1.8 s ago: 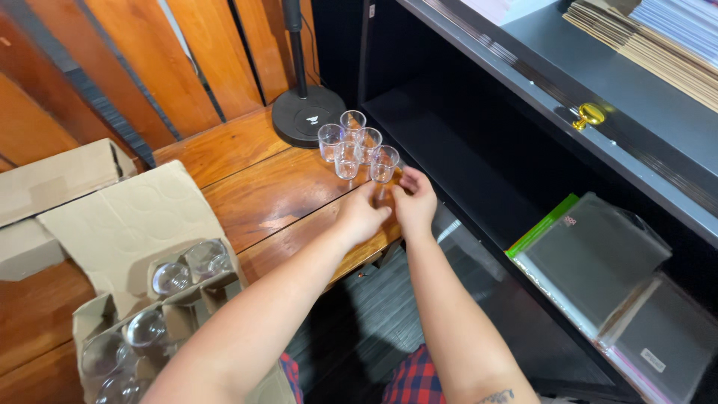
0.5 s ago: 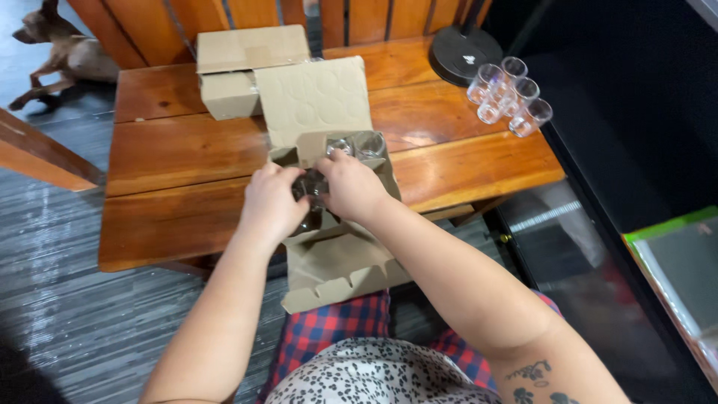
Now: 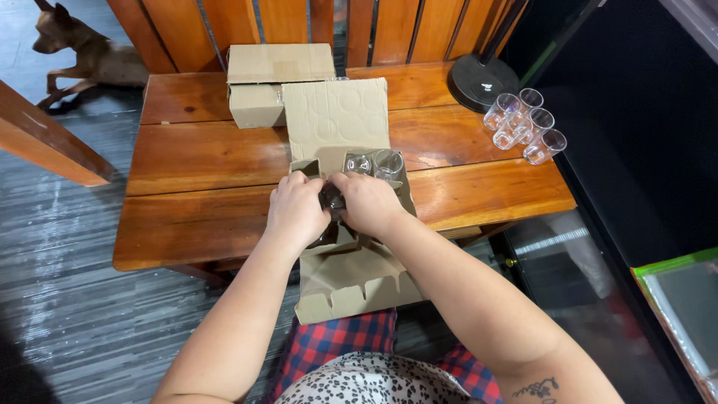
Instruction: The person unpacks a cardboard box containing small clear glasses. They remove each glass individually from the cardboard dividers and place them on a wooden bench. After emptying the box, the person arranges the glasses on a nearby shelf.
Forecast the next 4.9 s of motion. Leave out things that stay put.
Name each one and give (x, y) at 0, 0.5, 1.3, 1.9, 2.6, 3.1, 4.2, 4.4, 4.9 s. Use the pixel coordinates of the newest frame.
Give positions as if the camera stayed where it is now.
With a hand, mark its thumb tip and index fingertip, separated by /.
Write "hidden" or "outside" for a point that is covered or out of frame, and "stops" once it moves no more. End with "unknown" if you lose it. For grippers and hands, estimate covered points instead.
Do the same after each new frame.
small clear shot glass: (332, 198) (341, 193) (425, 152) (505, 155) (524, 160) (526, 154) stops
left hand: (329, 213)/(324, 189) (328, 211)/(324, 187) (438, 155)/(416, 150) (515, 174)/(489, 152) (525, 187)/(516, 161) (525, 172)/(512, 151) (524, 173)/(510, 157) (535, 175)/(517, 159) (387, 167)/(382, 153)
right hand: (345, 215)/(339, 189) (339, 214)/(340, 179) (425, 174)/(452, 146) (493, 176)/(524, 160) (515, 183)/(532, 173) (523, 171)/(535, 162) (526, 173)/(547, 164) (531, 171)/(548, 167) (450, 170)/(456, 165)

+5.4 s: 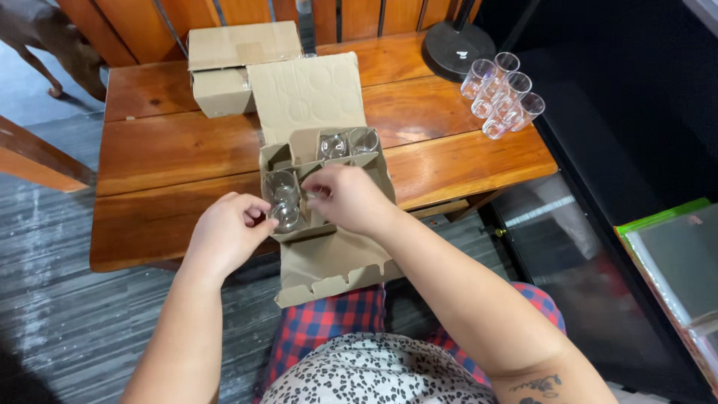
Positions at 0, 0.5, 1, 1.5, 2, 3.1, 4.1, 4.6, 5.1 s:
small clear shot glass: (286, 215) (282, 219) (282, 212) (325, 165) (441, 118) (534, 150) (540, 138) (539, 133) (535, 128)
left hand: (273, 225)/(268, 211) (273, 232)/(269, 213) (276, 231)/(271, 207) (322, 180)/(298, 154) (461, 140)/(434, 114) (545, 171)/(529, 150) (555, 153)/(536, 138) (554, 156)/(535, 150) (512, 192)/(499, 169)
right hand: (310, 204)/(307, 189) (299, 226)/(285, 208) (294, 230)/(281, 202) (324, 190)/(326, 143) (439, 151)/(466, 117) (523, 160)/(551, 144) (527, 148)/(548, 134) (524, 150)/(552, 139) (498, 152)/(503, 145)

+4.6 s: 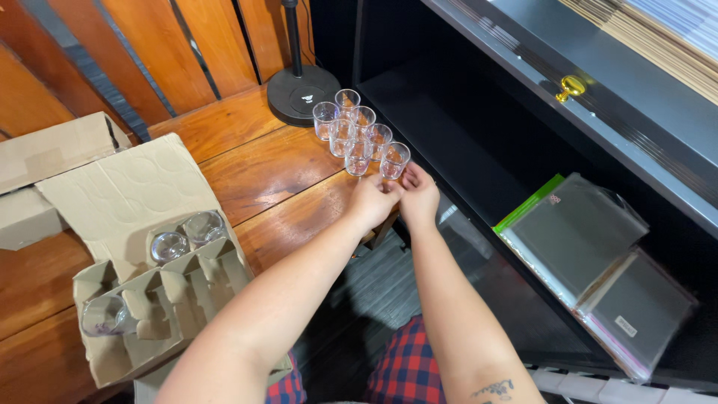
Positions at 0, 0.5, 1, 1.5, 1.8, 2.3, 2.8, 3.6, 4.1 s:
small clear shot glass: (107, 315) (107, 315) (107, 315) (107, 315) (96, 311) (96, 314) (98, 269) (345, 176) (369, 169)
left hand: (404, 186)/(392, 179) (346, 253)/(340, 224) (87, 293)/(85, 264) (84, 352)/(59, 319) (88, 351)/(64, 312) (82, 347)/(68, 311) (80, 312)/(56, 263) (339, 193)/(330, 166) (366, 185)/(358, 171)
right hand: (383, 181)/(408, 162) (341, 202)/(344, 194) (216, 249)/(217, 236) (110, 330)/(102, 296) (109, 334)/(111, 292) (97, 346)/(106, 301) (100, 299)/(107, 248) (332, 192)/(358, 165) (358, 184)/(380, 165)

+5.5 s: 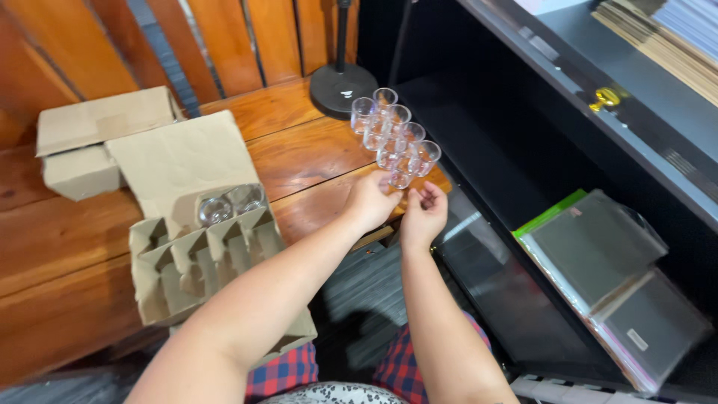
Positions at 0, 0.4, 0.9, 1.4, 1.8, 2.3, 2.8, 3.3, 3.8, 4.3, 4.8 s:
small clear shot glass: (215, 210) (215, 210) (215, 210) (202, 212) (194, 206) (217, 173) (299, 162) (348, 169) (360, 162) stops
left hand: (400, 194)/(392, 175) (295, 165)/(290, 149) (185, 222)/(185, 211) (191, 227)/(191, 216) (177, 220)/(180, 210) (184, 171)/(214, 192) (307, 174)/(285, 154) (353, 185)/(339, 161) (368, 174)/(353, 154) (373, 171)/(357, 152) (337, 188)/(326, 159)
right hand: (413, 188)/(427, 182) (359, 171)/(364, 166) (220, 201)/(215, 189) (202, 219)/(207, 212) (174, 221)/(184, 195) (211, 186)/(220, 154) (297, 187)/(316, 162) (349, 185)/(359, 173) (349, 189)/(372, 167) (349, 189)/(376, 167) (352, 191)/(361, 184)

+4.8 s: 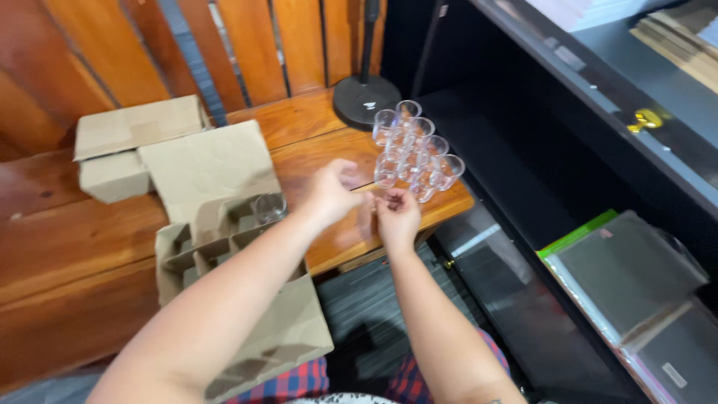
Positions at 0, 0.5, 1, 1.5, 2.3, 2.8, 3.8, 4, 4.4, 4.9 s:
small clear shot glass: (268, 208) (268, 208) (265, 210) (262, 210) (276, 185) (377, 197) (396, 204) (389, 204) (351, 232) (343, 239)
left hand: (365, 196)/(355, 167) (250, 223)/(246, 200) (255, 226)/(251, 205) (253, 227)/(248, 208) (270, 207)/(261, 173) (374, 207)/(370, 178) (400, 202)/(394, 187) (387, 193)/(382, 184) (343, 217)/(331, 203) (329, 259)/(312, 222)
right hand: (377, 200)/(386, 192) (296, 212)/(297, 193) (271, 223)/(276, 199) (265, 228)/(273, 201) (272, 210)/(287, 170) (365, 207)/(392, 185) (392, 204)/(414, 190) (388, 201)/(407, 184) (354, 228)/(377, 194) (338, 264)/(375, 208)

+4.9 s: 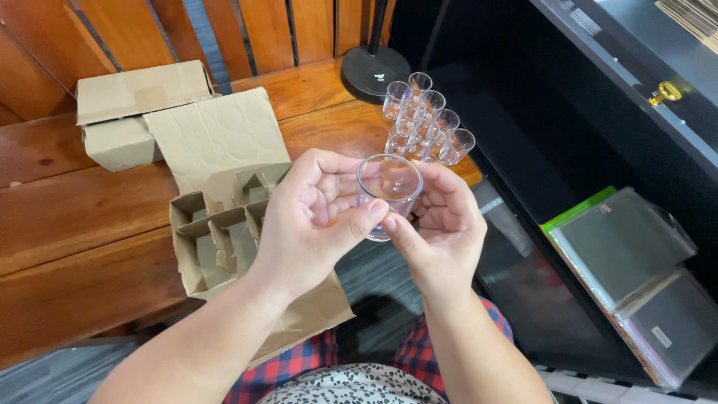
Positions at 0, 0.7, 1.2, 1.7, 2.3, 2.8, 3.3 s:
small clear shot glass: (387, 195) (390, 199) (387, 210) (391, 215) (406, 165) (410, 162) (413, 162)
left hand: (381, 212)/(363, 176) (394, 239)/(365, 182) (408, 245)/(370, 186) (413, 245)/(366, 191) (414, 184)/(395, 150) (421, 183)/(398, 165) (417, 179)/(399, 167)
right hand: (384, 219)/(417, 166) (383, 239)/(425, 181) (371, 248)/(425, 199) (377, 248)/(428, 203) (396, 181)/(425, 162) (405, 179)/(424, 167) (412, 177)/(427, 166)

